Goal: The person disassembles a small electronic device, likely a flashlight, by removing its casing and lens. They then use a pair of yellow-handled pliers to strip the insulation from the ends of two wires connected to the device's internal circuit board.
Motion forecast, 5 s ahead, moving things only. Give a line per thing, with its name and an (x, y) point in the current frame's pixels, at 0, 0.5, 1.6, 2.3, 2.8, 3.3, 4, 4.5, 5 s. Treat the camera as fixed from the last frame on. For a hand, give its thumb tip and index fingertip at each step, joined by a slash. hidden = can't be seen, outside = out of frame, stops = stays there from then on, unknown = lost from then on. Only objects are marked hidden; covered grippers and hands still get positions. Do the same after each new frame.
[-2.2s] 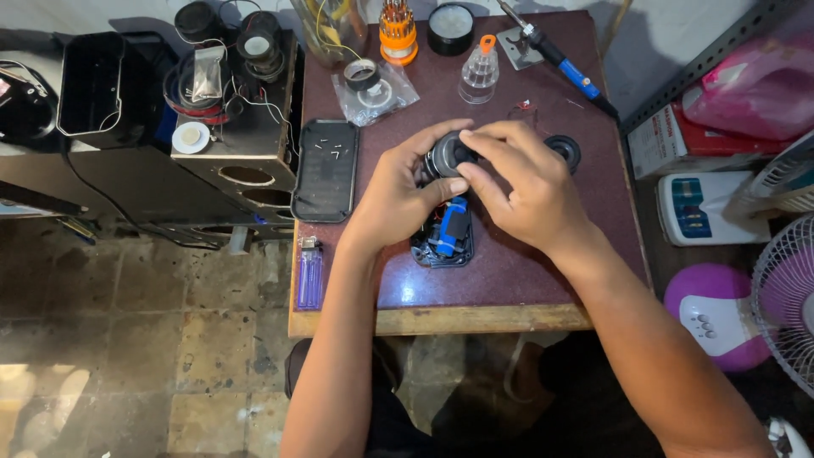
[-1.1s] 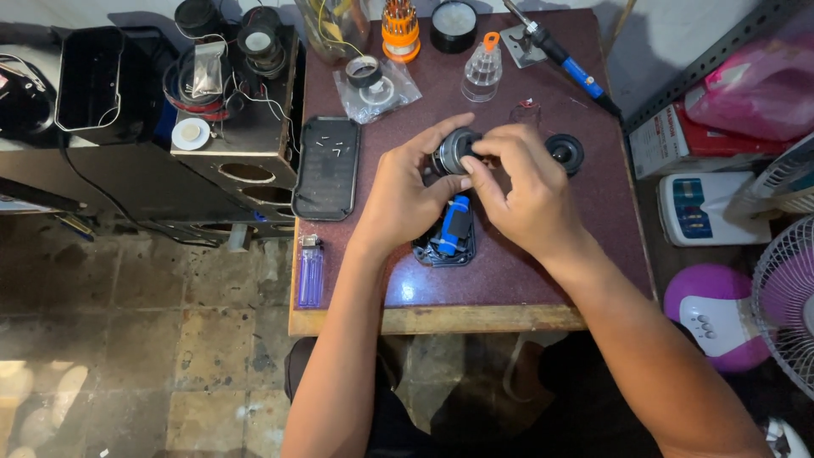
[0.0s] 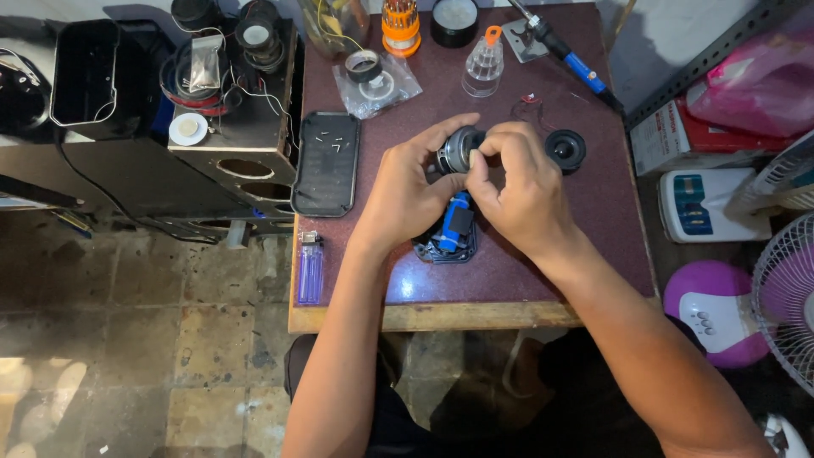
right hand: (478, 148)/(485, 150) (479, 145)/(486, 145) (482, 132)/(489, 134) (482, 134)/(487, 131) (470, 138)/(488, 126) (484, 133)/(488, 120) (486, 133)/(487, 121) (467, 149)/(490, 122) (483, 136)/(486, 118)

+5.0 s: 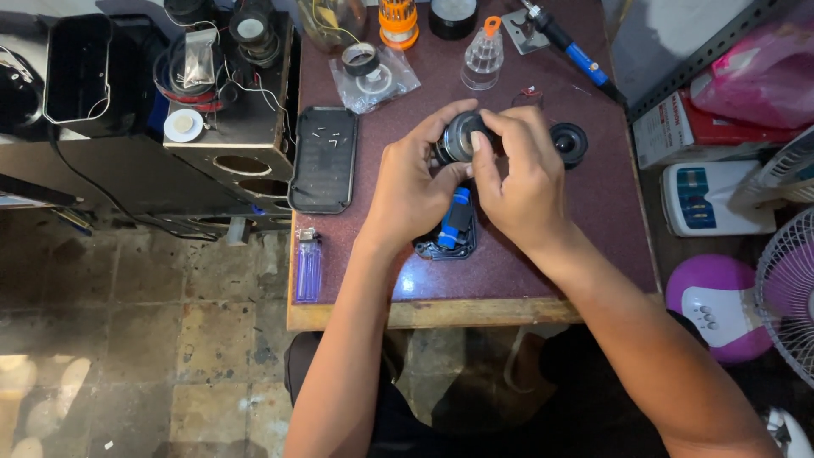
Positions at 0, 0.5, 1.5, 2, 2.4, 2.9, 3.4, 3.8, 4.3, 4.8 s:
left hand: (473, 165)/(468, 96) (475, 167)/(473, 99) (482, 175)/(479, 103) (481, 177)/(481, 106) (480, 180)/(480, 111) (477, 176)/(479, 107) (474, 175)/(476, 104) (475, 166)/(476, 99) (467, 161)/(472, 103) (470, 160)/(472, 100)
right hand: (481, 130)/(484, 111) (485, 129)/(486, 114) (479, 136)/(492, 116) (477, 140)/(490, 116) (477, 144)/(493, 120) (477, 142)/(490, 119) (475, 146)/(488, 118) (470, 148)/(486, 112) (462, 143)/(485, 133) (459, 154)/(473, 149)

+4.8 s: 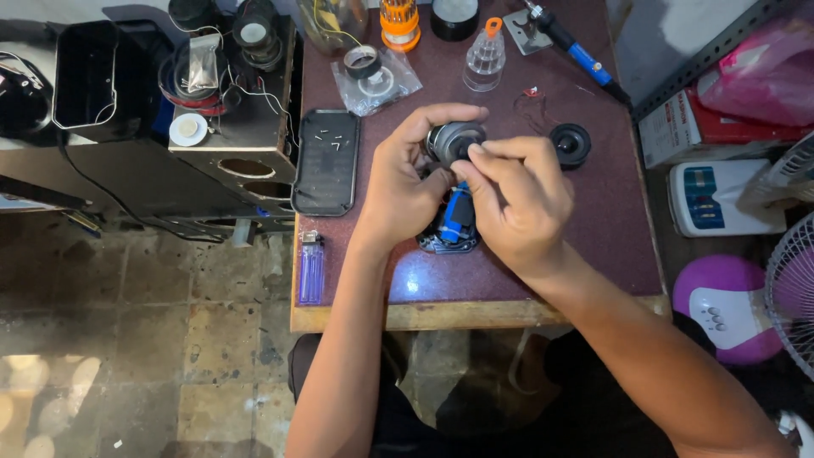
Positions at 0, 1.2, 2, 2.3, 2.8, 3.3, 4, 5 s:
small round speaker driver with wires: (457, 142) (457, 143) (456, 144) (453, 141) (466, 143) (477, 136) (489, 131) (488, 145)
left hand: (470, 163)/(472, 103) (468, 165)/(471, 105) (457, 166)/(471, 105) (460, 167)/(470, 99) (473, 168)/(479, 108) (479, 180)/(456, 72) (467, 169)/(457, 102) (456, 168)/(456, 108)
right hand: (458, 157)/(473, 152) (459, 154)/(485, 115) (455, 156)/(475, 133) (468, 155)/(481, 123) (486, 118)/(490, 116) (478, 157)/(486, 118) (496, 145)/(490, 103) (493, 173)/(474, 121)

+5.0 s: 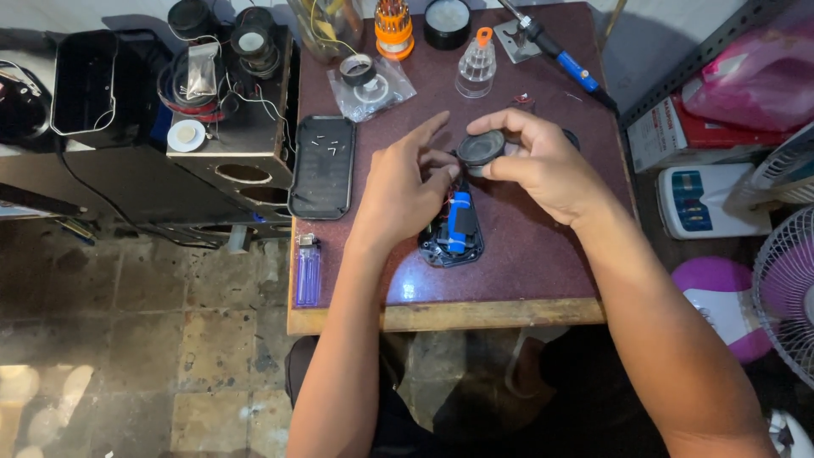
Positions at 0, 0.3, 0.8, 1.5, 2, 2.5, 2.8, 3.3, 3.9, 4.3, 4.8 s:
open black device casing with blue battery: (452, 223) (451, 223) (452, 224) (457, 222) (454, 222) (453, 223) (449, 224) (434, 232) stops
left hand: (449, 171)/(449, 113) (447, 170)/(445, 111) (449, 170)/(449, 113) (453, 173)/(453, 117) (448, 171)/(452, 123) (450, 169)/(453, 128) (448, 169)/(450, 131) (434, 168)/(446, 143) (443, 174)/(449, 141) (443, 179)/(447, 144) (441, 180)/(444, 146)
right hand: (485, 176)/(467, 126) (489, 180)/(466, 124) (474, 188)/(465, 128) (496, 182)/(472, 131) (494, 174)/(466, 128) (501, 167)/(463, 128) (506, 170)/(462, 123) (475, 138)/(457, 105) outside outside outside

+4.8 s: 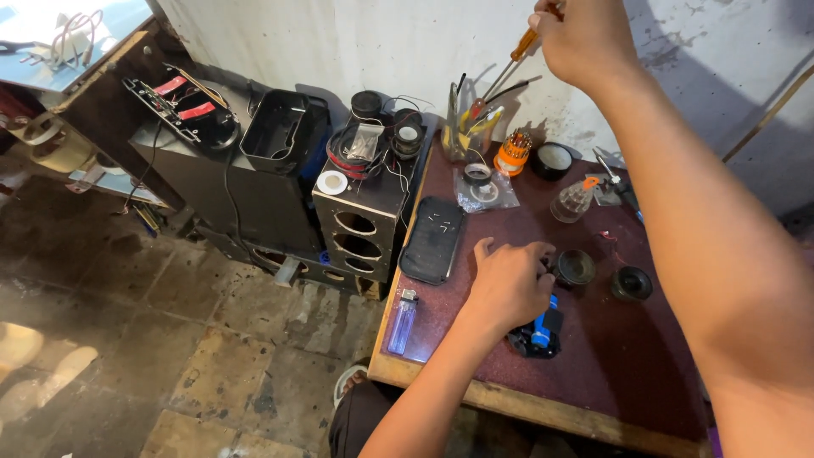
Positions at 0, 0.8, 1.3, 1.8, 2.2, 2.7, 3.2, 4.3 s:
orange-handled screwdriver: (521, 48) (496, 108) (513, 90) (519, 81) (520, 76) (528, 72) (516, 80) (530, 74)
left hand: (546, 279)/(550, 253) (539, 278)/(545, 251) (541, 278)/(546, 255) (539, 278)/(545, 258) (543, 281)/(546, 261) (541, 280)/(538, 268) (540, 279)/(549, 256) (543, 276)/(552, 251)
right hand: (535, 14)/(542, 21) (508, 115)/(517, 122) (499, 110)/(515, 126) (505, 109)/(517, 120) (489, 109)/(504, 126) (496, 100)/(506, 113) (522, 87)/(519, 90) (515, 108)/(504, 101)

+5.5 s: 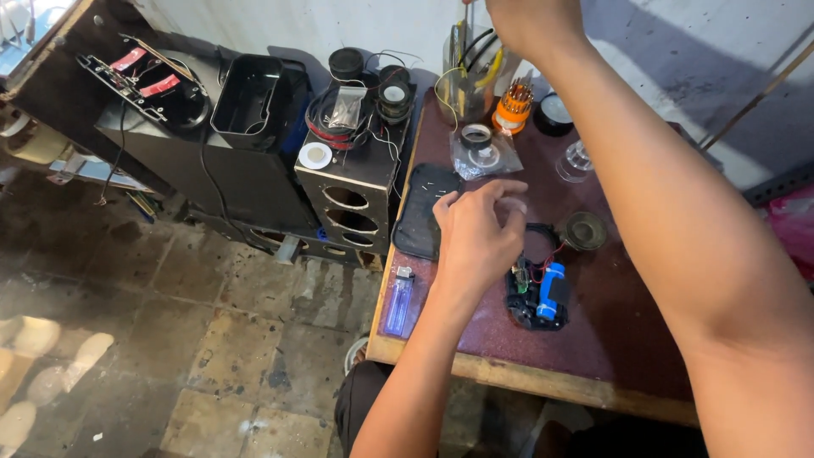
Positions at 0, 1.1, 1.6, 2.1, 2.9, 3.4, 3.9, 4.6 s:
yellow-handled pliers: (477, 66) (485, 50) hidden hidden (691, 201) (744, 268) (753, 257) (768, 275)
left hand: (517, 211)/(526, 192) (504, 210)/(522, 191) (504, 196)/(507, 178) (510, 179)/(510, 177) (548, 181)/(558, 174) (614, 228)/(619, 223) (609, 222)/(617, 212) (643, 226)/(642, 233)
right hand: (496, 4)/(518, 10) (510, 36)/(502, 47) unknown

